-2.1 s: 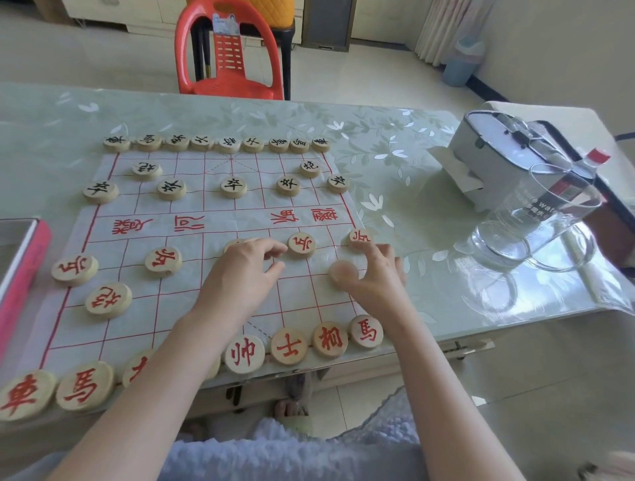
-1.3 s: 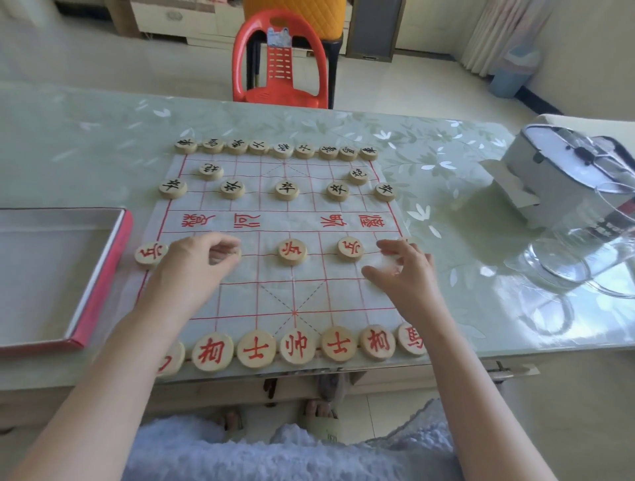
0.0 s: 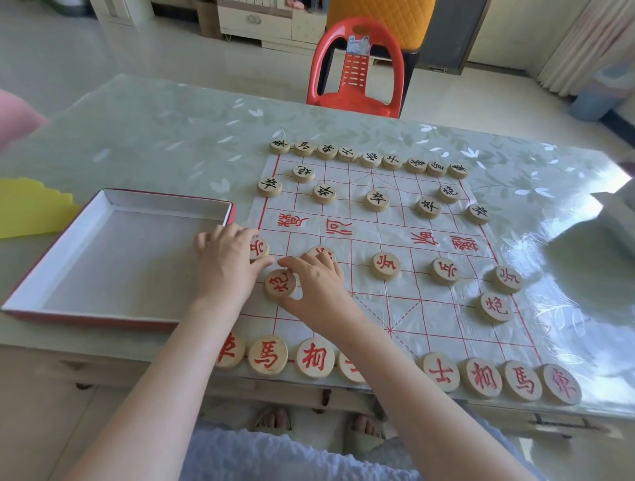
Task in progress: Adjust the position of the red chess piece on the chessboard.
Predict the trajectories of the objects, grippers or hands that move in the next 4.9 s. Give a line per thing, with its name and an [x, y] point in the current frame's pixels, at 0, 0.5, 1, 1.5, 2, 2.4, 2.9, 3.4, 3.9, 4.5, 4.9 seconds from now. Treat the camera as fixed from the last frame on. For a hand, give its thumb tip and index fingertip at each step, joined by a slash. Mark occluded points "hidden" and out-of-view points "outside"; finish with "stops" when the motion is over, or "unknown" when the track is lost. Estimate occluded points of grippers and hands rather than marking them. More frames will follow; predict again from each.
left hand: [273, 254]/[256, 229] [258, 256]/[254, 216] [258, 258]/[255, 221] [257, 258]/[258, 222] [258, 259]/[259, 223] [260, 260]/[259, 222] [328, 259]/[321, 227] [343, 260]/[313, 236] [309, 252]/[333, 217] [332, 267]/[325, 237] [331, 267]/[326, 234]
right hand: [278, 289]/[279, 252] [275, 295]/[279, 260] [267, 298]/[284, 265] [265, 295]/[285, 263] [265, 293]/[287, 263] [265, 292]/[288, 260] [391, 266]/[404, 249] [363, 263]/[400, 255] [381, 269]/[388, 235] [380, 271]/[383, 243] [385, 273]/[381, 243]

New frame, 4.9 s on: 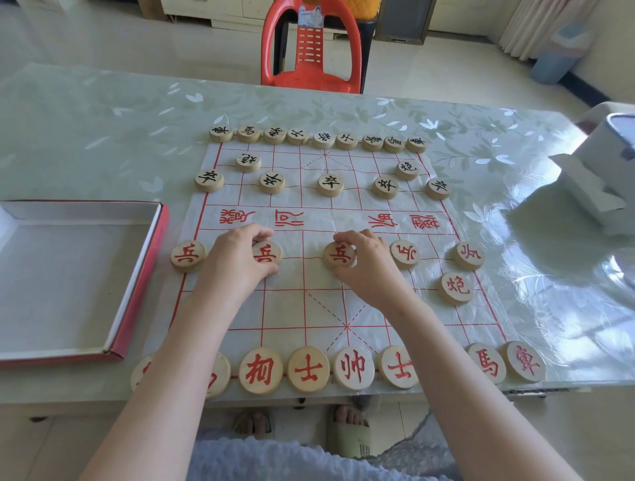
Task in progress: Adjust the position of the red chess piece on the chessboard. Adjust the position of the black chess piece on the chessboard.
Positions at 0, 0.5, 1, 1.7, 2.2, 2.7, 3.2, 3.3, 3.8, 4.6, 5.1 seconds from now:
left hand: [280, 264]/[272, 228] [281, 265]/[273, 228] [368, 242]/[362, 219] [431, 255]/[394, 234] [427, 263]/[407, 226] [420, 264]/[403, 239] [424, 264]/[400, 234] [424, 258]/[398, 228] [389, 190]/[383, 172] [397, 198]/[380, 177] [401, 194]/[392, 174]
right hand: [340, 264]/[334, 232] [344, 266]/[333, 231] [439, 234]/[440, 216] [448, 250]/[482, 248] [459, 258]/[472, 233] [462, 257]/[470, 237] [462, 263]/[469, 234] [467, 254]/[476, 229] [469, 196]/[464, 170] [423, 189]/[442, 173] [430, 194]/[445, 179]

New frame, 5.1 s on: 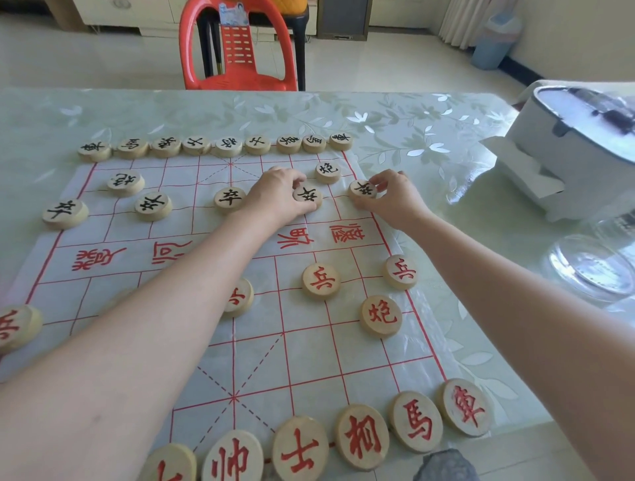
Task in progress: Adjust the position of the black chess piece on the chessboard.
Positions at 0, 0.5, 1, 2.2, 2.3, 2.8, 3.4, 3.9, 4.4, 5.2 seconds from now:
left hand: [318, 202]/[307, 178] [316, 202]/[307, 180] [308, 202]/[304, 178] [149, 213]/[163, 181] [151, 216]/[164, 188] [167, 211]/[154, 186] [156, 215]/[161, 183] [155, 217]/[160, 183] [28, 218]/[39, 186] [87, 204]/[43, 197]
right hand: [354, 198]/[371, 178] [352, 199]/[372, 180] [350, 197]/[371, 180] [229, 206]/[223, 182] [221, 211]/[228, 185] [223, 211]/[223, 182] [214, 212]/[240, 185] [209, 213]/[242, 187] [144, 182]/[143, 160] [115, 191]/[126, 160]

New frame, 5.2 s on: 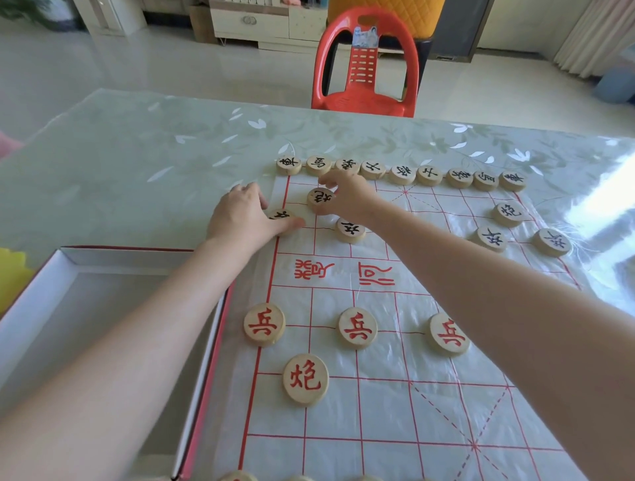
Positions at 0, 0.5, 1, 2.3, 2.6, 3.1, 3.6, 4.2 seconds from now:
black cannon piece: [509, 213] [509, 213] [509, 213] [509, 213] [509, 213] [509, 212] [500, 213] [496, 214]
left hand: [306, 219]/[264, 206] [288, 222]/[281, 189] [288, 226]/[284, 198] [422, 218]/[424, 194] [516, 214]/[528, 189] [504, 219]/[526, 201] [530, 226]/[505, 196] [511, 223]/[503, 202]
right hand: [314, 207]/[320, 178] [311, 211]/[322, 182] [310, 210]/[318, 181] [590, 223]/[577, 204] [553, 187]/[547, 168] [504, 179]/[520, 164] [513, 190]/[510, 160] [507, 185]/[511, 163]

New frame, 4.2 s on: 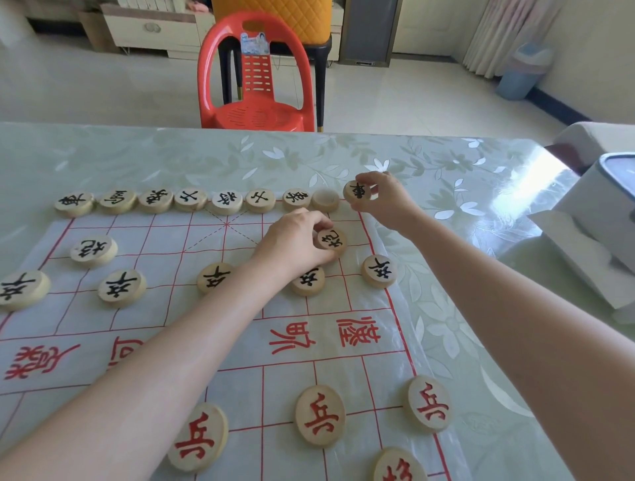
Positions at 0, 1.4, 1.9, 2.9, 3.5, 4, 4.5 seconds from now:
black chariot piece: [357, 192] [354, 197] [354, 198] [345, 199] stops
left hand: [339, 252]/[334, 226] [342, 255]/[336, 224] [352, 254]/[331, 224] [313, 196]/[292, 186] [313, 205]/[291, 185] [304, 202]/[295, 181] [303, 202]/[294, 180]
right hand: [349, 203]/[357, 177] [348, 206]/[358, 183] [347, 207]/[356, 183] [314, 200]/[325, 175] [315, 202]/[326, 183] stops

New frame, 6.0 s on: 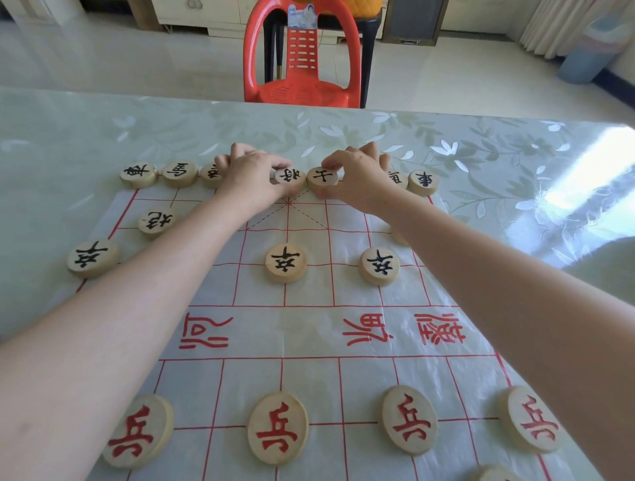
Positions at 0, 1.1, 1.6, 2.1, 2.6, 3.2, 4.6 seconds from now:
left hand: [307, 181]/[294, 159] [219, 179]/[214, 145] [227, 178]/[218, 155] [235, 172]/[222, 154] [234, 171]/[222, 152] [128, 181]/[123, 152] [158, 171]/[144, 143]
right hand: [309, 185]/[322, 162] [261, 177]/[248, 145] [238, 180]/[242, 149] [243, 185]/[253, 160] [243, 183]/[262, 162] [191, 169]/[193, 142] [162, 176]/[180, 152]

